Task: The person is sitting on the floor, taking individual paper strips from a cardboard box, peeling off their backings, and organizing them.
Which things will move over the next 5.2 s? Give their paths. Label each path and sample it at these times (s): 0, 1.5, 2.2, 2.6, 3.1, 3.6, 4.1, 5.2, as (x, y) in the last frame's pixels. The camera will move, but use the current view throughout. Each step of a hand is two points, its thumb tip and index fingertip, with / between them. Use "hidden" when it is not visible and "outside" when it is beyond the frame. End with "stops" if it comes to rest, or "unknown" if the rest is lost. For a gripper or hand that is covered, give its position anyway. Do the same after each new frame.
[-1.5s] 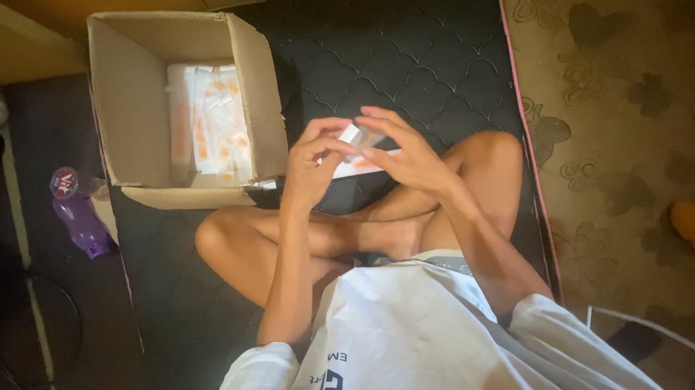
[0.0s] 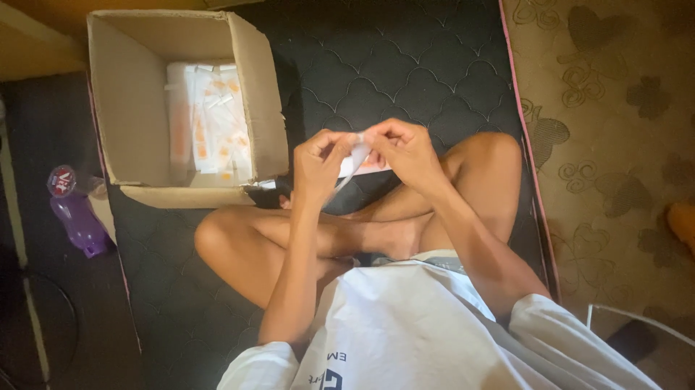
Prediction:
translucent strip with orange print: (354, 158) (376, 132) (385, 133) (391, 127) (357, 157) (345, 146) (363, 148) (386, 130)
left hand: (352, 140)/(355, 142) (313, 143)/(321, 143) (323, 151)/(332, 147) (356, 177)/(359, 175) (369, 155)/(375, 148) (315, 130)/(325, 124) (343, 132)/(341, 124) (331, 148)/(339, 146)
right hand: (370, 138)/(365, 136) (433, 113)/(419, 113) (412, 120)/(404, 140) (402, 123)/(396, 124) (364, 162)/(373, 162) (368, 172)/(370, 164) (386, 136)/(382, 132) (416, 129)/(405, 130)

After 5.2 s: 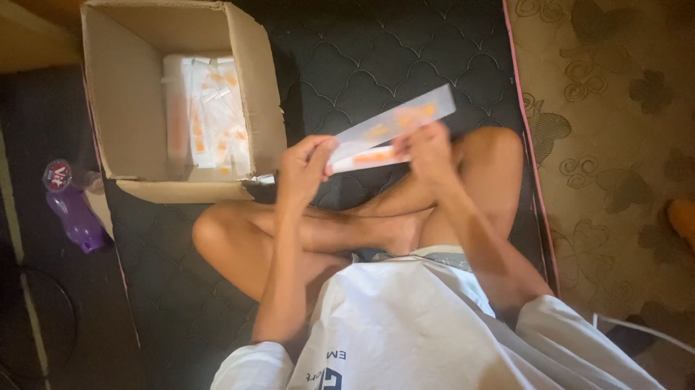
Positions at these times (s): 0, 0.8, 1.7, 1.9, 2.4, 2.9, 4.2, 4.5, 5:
translucent strip with orange print: (387, 126) (369, 133) (373, 124) (365, 134) (375, 150) (393, 136) (393, 136) (374, 130) (379, 111)
left hand: (330, 143)/(339, 142) (317, 155)/(324, 155) (334, 146)/(333, 135) (328, 141)/(332, 132) (346, 148)/(347, 141) (488, 130)/(486, 99) (367, 155)/(359, 120) (367, 167)/(350, 121) (338, 115)/(341, 114)
right hand: (416, 124)/(405, 125) (415, 113)/(408, 120) (428, 110)/(420, 111) (414, 131)/(412, 130) (409, 148)/(424, 140) (483, 101)/(471, 83) (403, 118)/(398, 97) (388, 134)/(383, 115) (407, 106)/(396, 100)

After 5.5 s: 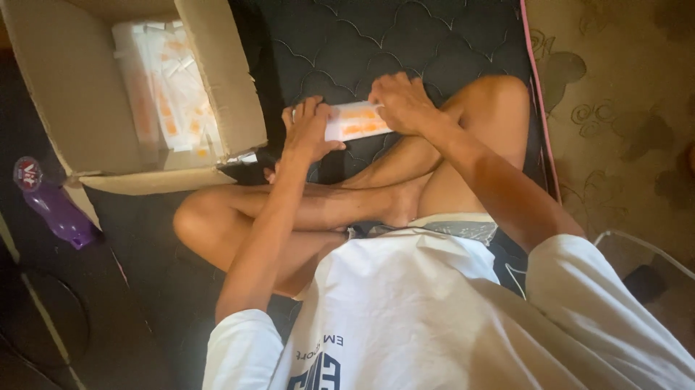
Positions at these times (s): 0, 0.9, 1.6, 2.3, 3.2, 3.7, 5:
translucent strip with orange print: (350, 115) (345, 119) (345, 118) (349, 98) (346, 83) (337, 91) (337, 91)
left hand: (339, 149)/(329, 115) (336, 143)/(332, 109) (330, 133)/(321, 111) (314, 114)/(311, 110) (327, 114)/(324, 102) (336, 139)/(328, 108) (309, 120)/(313, 123)
right hand: (383, 109)/(376, 102) (373, 132)/(353, 97) (373, 121)/(370, 99) (396, 84)/(388, 75) (384, 74)/(386, 65) (373, 134)/(352, 99) (388, 99)/(384, 95)

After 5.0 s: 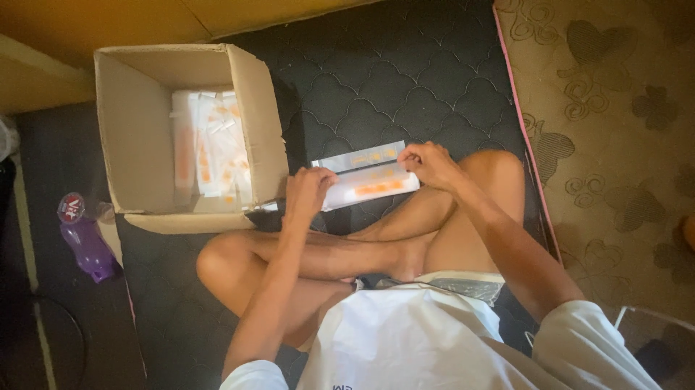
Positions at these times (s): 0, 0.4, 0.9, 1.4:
translucent strip with orange print: (365, 178) (365, 155) (357, 152) (357, 152)
left hand: (332, 181)/(335, 183) (329, 154)/(329, 158) (342, 179)/(339, 177) (334, 179)/(336, 183)
right hand: (406, 167)/(401, 163) (401, 140)/(396, 138) (398, 168)/(397, 162) (406, 165)/(404, 166)

